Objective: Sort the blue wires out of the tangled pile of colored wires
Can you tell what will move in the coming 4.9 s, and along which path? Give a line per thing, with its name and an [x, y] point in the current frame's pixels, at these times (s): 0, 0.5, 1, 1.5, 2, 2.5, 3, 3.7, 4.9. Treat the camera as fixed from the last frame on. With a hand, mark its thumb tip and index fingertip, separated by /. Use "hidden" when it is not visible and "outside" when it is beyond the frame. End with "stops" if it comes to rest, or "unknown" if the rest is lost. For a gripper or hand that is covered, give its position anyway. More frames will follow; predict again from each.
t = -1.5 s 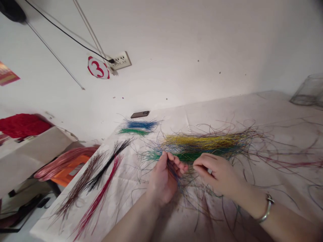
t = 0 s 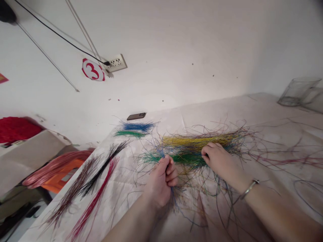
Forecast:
left hand: [170, 155]/[171, 164] [169, 156]/[171, 165] [174, 158]/[180, 163] [165, 153]/[168, 165] [158, 152]/[160, 165] [162, 152]/[163, 165] [164, 154]/[165, 165] stops
right hand: [205, 155]/[204, 157] [205, 148]/[205, 151] [201, 161]/[201, 164] [192, 163]/[194, 167] [196, 155]/[200, 161] [201, 156]/[199, 156] [206, 146]/[204, 146] [212, 138]/[210, 143] [205, 154]/[204, 156]

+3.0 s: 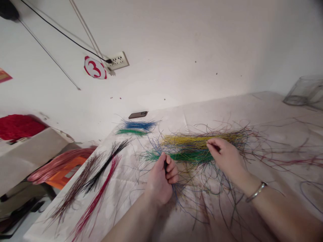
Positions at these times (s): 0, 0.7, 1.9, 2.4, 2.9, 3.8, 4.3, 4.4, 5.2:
bunch of blue wires: [166, 167] [167, 168] [167, 168] [167, 168] [168, 169] [171, 171] [171, 171] [171, 171] [174, 168]
left hand: [167, 152]/[168, 163] [167, 152]/[168, 163] [167, 153]/[168, 163] [168, 154]/[169, 163] [169, 154]/[170, 164] [174, 158]/[175, 165] [175, 158]/[176, 165] [175, 158]/[175, 165] [183, 162]/[183, 162]
right hand: [209, 145]/[207, 145] [216, 138]/[213, 142] [207, 153]/[207, 155] [205, 155]/[204, 157] [204, 150]/[203, 153] [208, 154]/[206, 155] [206, 152]/[205, 154] [207, 151]/[206, 154] [198, 159]/[197, 164]

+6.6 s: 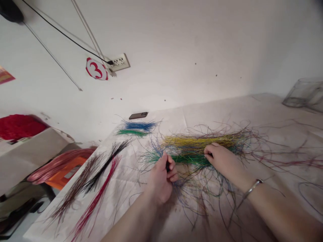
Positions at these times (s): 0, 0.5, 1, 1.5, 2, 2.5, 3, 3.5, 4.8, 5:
bunch of blue wires: [168, 167] [169, 168] [175, 171] [169, 170] [168, 168] [168, 168] [169, 170] [173, 171] [161, 164] [163, 165]
left hand: [167, 152]/[170, 162] [169, 153]/[172, 163] [183, 162]/[188, 162] [166, 151]/[169, 167] [166, 151]/[168, 166] [168, 152]/[169, 166] [170, 153]/[171, 167] [182, 159]/[185, 162] [161, 150]/[161, 156] [161, 150]/[162, 157]
right hand: [208, 155]/[207, 157] [206, 149]/[205, 151] [192, 167]/[192, 170] [205, 149]/[202, 149] [208, 152]/[203, 146] [208, 150]/[205, 149] [206, 148]/[203, 148] [194, 164]/[192, 166] [199, 157]/[196, 158] [204, 150]/[201, 151]

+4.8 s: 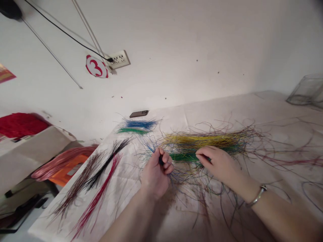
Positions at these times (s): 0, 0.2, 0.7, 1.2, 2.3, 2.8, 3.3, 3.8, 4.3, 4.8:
bunch of blue wires: [161, 162] [163, 163] [163, 165] [164, 166] [166, 167] [167, 167] [167, 168] [168, 168] [172, 167] [170, 167]
left hand: [161, 148]/[161, 154] [161, 149]/[163, 155] [164, 148]/[164, 161] [166, 150]/[166, 163] [169, 153]/[168, 163] [170, 153]/[168, 164] [171, 154]/[169, 164] [174, 155]/[171, 166] [183, 160]/[184, 158] [181, 157]/[177, 160]
right hand: [200, 155]/[196, 157] [205, 149]/[202, 149] [203, 153]/[200, 155] [203, 166]/[201, 167] [211, 142]/[213, 147] [205, 145]/[205, 149] [203, 149]/[204, 149] [201, 154]/[199, 156] [195, 162]/[193, 166] [194, 165]/[193, 169]

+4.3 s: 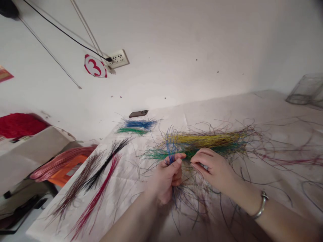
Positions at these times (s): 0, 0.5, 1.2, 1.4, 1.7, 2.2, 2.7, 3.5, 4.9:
bunch of blue wires: [172, 167] [169, 168] [159, 163] [166, 165] [172, 167] [174, 169] [167, 167] [163, 165] [163, 165]
left hand: [182, 160]/[183, 158] [180, 157]/[176, 160] [162, 149]/[161, 153] [169, 152]/[170, 155] [179, 157]/[176, 159] [186, 163]/[189, 163] [172, 152]/[176, 154] [161, 148]/[163, 156] [165, 152]/[166, 158]
right hand: [194, 162]/[193, 166] [194, 165]/[192, 169] [195, 164]/[194, 168] [195, 161]/[194, 165] [193, 164]/[193, 168] [192, 166]/[191, 171] [192, 165]/[191, 169] [207, 146]/[205, 147] [211, 143]/[211, 146]

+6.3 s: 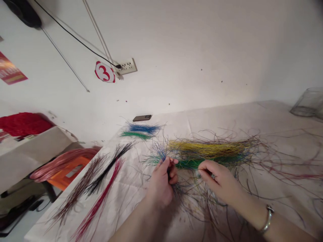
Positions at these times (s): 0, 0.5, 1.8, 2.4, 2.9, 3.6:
bunch of blue wires: [169, 173] [173, 173] [177, 177] [174, 175] [174, 175] [176, 177]
left hand: [171, 157]/[172, 162] [175, 159]/[176, 163] [178, 159]/[180, 170] [175, 158]/[177, 168] [178, 159]/[178, 169] [182, 163]/[182, 172]
right hand: [201, 171]/[200, 175] [204, 167]/[204, 172] [217, 152]/[215, 154] [213, 164]/[211, 166] [212, 163]/[208, 163] [209, 161]/[207, 160]

